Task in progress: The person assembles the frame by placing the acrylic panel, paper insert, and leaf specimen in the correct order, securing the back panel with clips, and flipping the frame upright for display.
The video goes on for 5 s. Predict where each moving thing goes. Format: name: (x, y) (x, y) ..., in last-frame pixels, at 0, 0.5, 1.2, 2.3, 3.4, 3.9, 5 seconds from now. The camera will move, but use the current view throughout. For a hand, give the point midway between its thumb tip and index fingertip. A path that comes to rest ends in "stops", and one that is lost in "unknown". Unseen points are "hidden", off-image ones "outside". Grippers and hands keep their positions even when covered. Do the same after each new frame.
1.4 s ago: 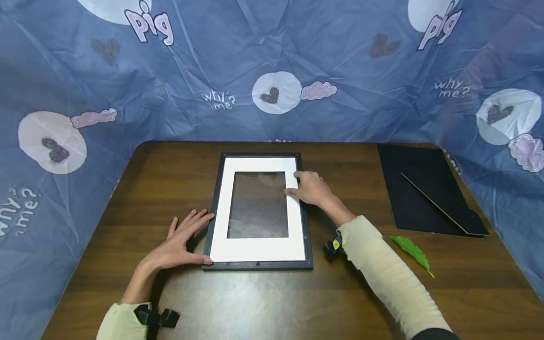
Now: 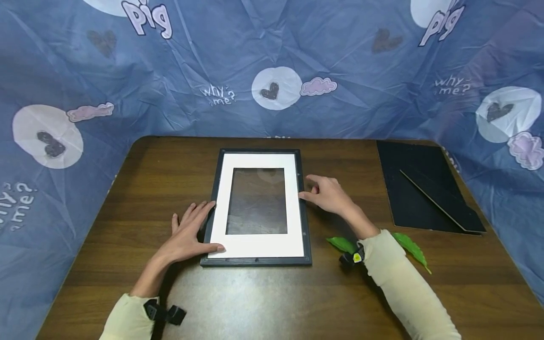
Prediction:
right hand: (298, 184) (312, 186) (342, 196) (398, 219) (413, 253) (413, 261) (419, 257)

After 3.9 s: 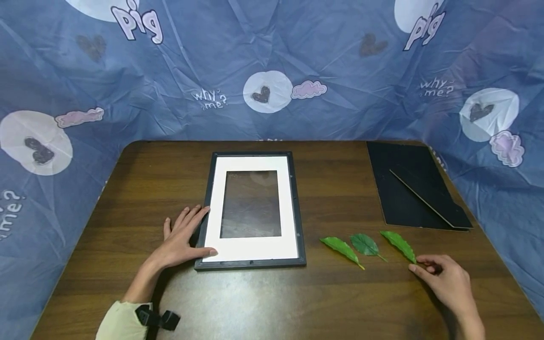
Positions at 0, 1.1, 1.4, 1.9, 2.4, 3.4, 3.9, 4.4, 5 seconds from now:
light green serrated leaf: (400, 245) (402, 240) (400, 235) (382, 223) (360, 214) (314, 190) (288, 183) (271, 179) (252, 181)
right hand: (404, 259) (409, 255) (406, 250) (392, 237) (373, 224) (329, 197) (306, 189) (289, 183) (272, 184)

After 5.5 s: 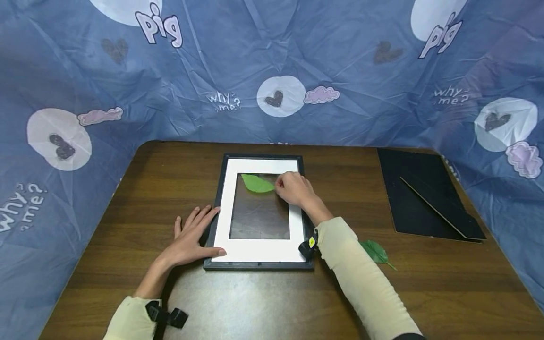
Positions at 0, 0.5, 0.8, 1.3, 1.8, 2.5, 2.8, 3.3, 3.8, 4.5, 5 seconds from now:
right hand: (278, 188) (274, 186) (273, 186) (272, 185) (278, 181) (303, 183) (316, 187) (345, 199) (364, 215) (379, 239) (383, 252)

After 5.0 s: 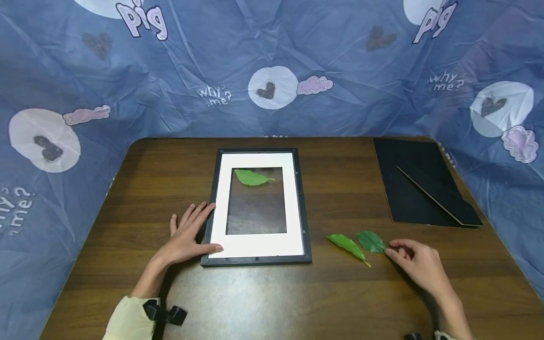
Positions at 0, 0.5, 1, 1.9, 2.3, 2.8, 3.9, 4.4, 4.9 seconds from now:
small dark green leaf: (371, 242) (371, 242) (372, 242) (375, 233) (372, 230) (359, 222) (314, 199) (298, 193) (274, 191)
right hand: (379, 243) (381, 250) (383, 250) (388, 241) (385, 234) (372, 224) (329, 200) (313, 192) (292, 189)

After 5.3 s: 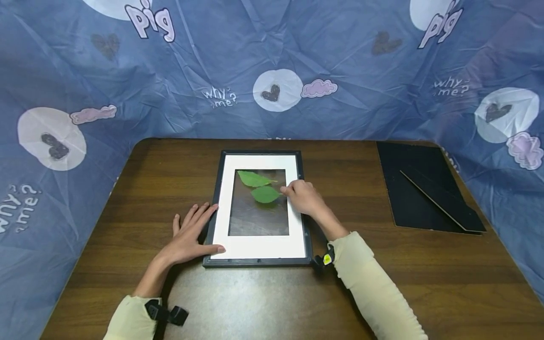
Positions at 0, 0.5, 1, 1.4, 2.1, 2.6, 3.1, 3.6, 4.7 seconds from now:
small dark green leaf: (265, 195) (258, 196) (252, 195) stops
right hand: (283, 193) (274, 192) (269, 192) (267, 193) (272, 190) (294, 195) (319, 204) (346, 221) (361, 258)

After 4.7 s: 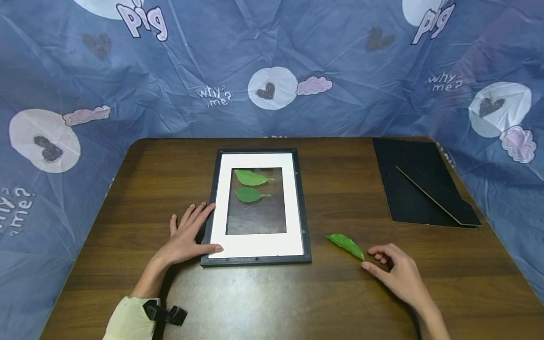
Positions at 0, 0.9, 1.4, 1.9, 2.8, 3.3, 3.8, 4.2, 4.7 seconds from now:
long bright green leaf: (345, 245) (343, 249) (344, 247) (343, 245) (344, 242) (341, 234) (325, 222) (310, 215) (298, 206)
right hand: (358, 255) (360, 259) (359, 259) (358, 259) (359, 252) (356, 242) (345, 228) (331, 220) (319, 213)

